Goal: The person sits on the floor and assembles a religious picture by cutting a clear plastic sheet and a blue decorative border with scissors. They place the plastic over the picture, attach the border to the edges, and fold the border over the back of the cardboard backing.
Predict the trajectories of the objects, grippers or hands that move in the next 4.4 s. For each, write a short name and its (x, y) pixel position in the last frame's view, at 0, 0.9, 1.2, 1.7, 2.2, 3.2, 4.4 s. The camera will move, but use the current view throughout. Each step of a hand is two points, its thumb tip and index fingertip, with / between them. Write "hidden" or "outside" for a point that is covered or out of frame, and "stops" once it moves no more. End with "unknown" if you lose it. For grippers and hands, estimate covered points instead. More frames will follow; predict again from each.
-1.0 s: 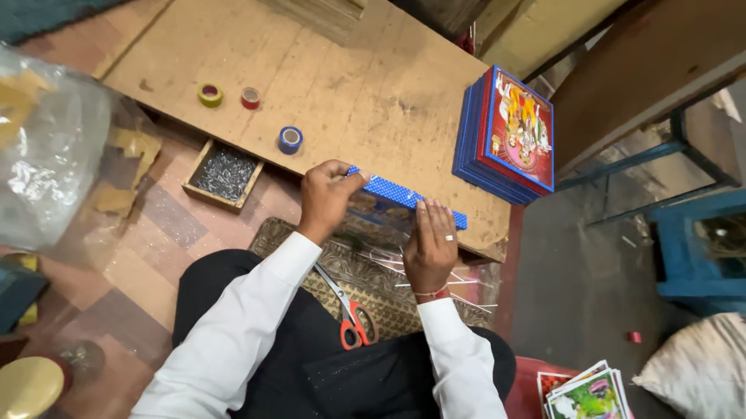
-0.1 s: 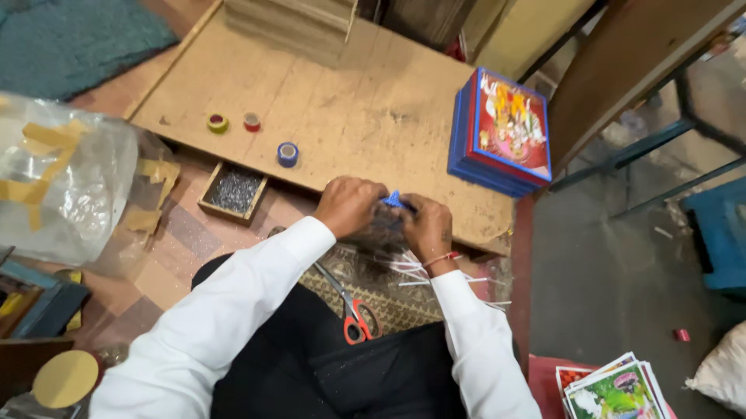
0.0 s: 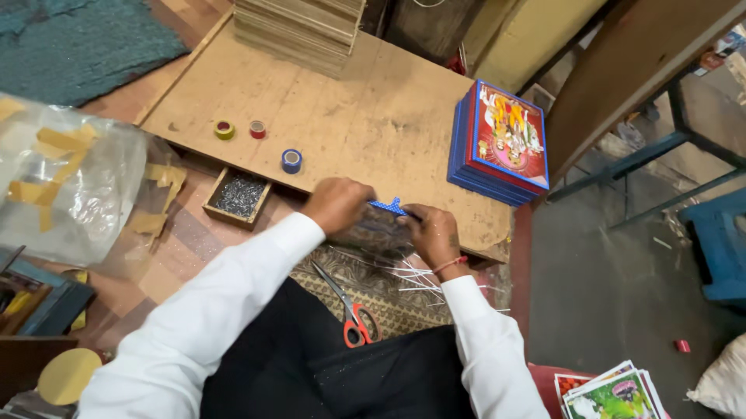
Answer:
cardboard-backed religious picture with blue dotted border on two edges: (382, 225) (393, 226) (404, 231) (408, 237) (407, 239) (384, 231) (374, 234)
left hand: (365, 207)/(370, 200) (381, 218)/(380, 209) (381, 219)/(393, 205) (378, 224)/(394, 211) (378, 223)/(395, 210) (396, 210)/(393, 206) (383, 193)/(383, 189)
right hand: (400, 217)/(404, 207) (376, 248)/(389, 252) (357, 255)/(367, 254) (352, 258)/(364, 257) (345, 264)/(362, 255) (399, 228)/(411, 217) (394, 231)/(394, 220)

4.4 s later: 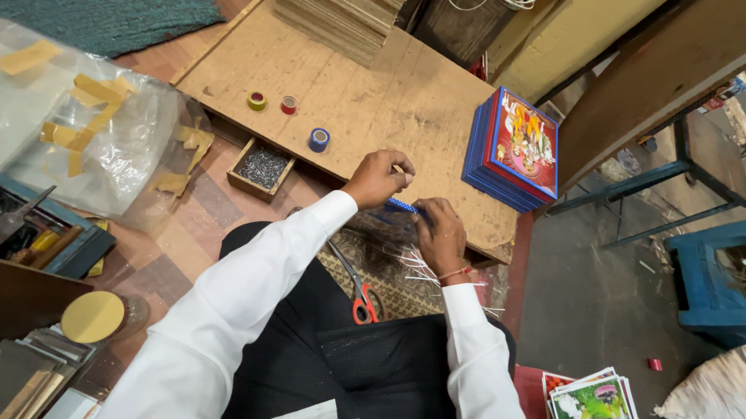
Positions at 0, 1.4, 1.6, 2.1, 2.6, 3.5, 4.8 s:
cardboard-backed religious picture with blue dotted border on two edges: (396, 216) (404, 220) (400, 231) (452, 226) (432, 226) (433, 178) (394, 180)
left hand: (409, 180)/(408, 176) (374, 201)/(370, 193) (355, 210)/(357, 205) (371, 294)/(381, 275) (412, 324)/(426, 298) (354, 201)/(334, 182) (314, 145)/(319, 131)
right hand: (416, 217)/(417, 206) (445, 227)/(444, 218) (449, 252)/(449, 239) (515, 309)/(518, 309) (507, 306)/(504, 295) (473, 233)/(465, 227) (413, 248)/(410, 244)

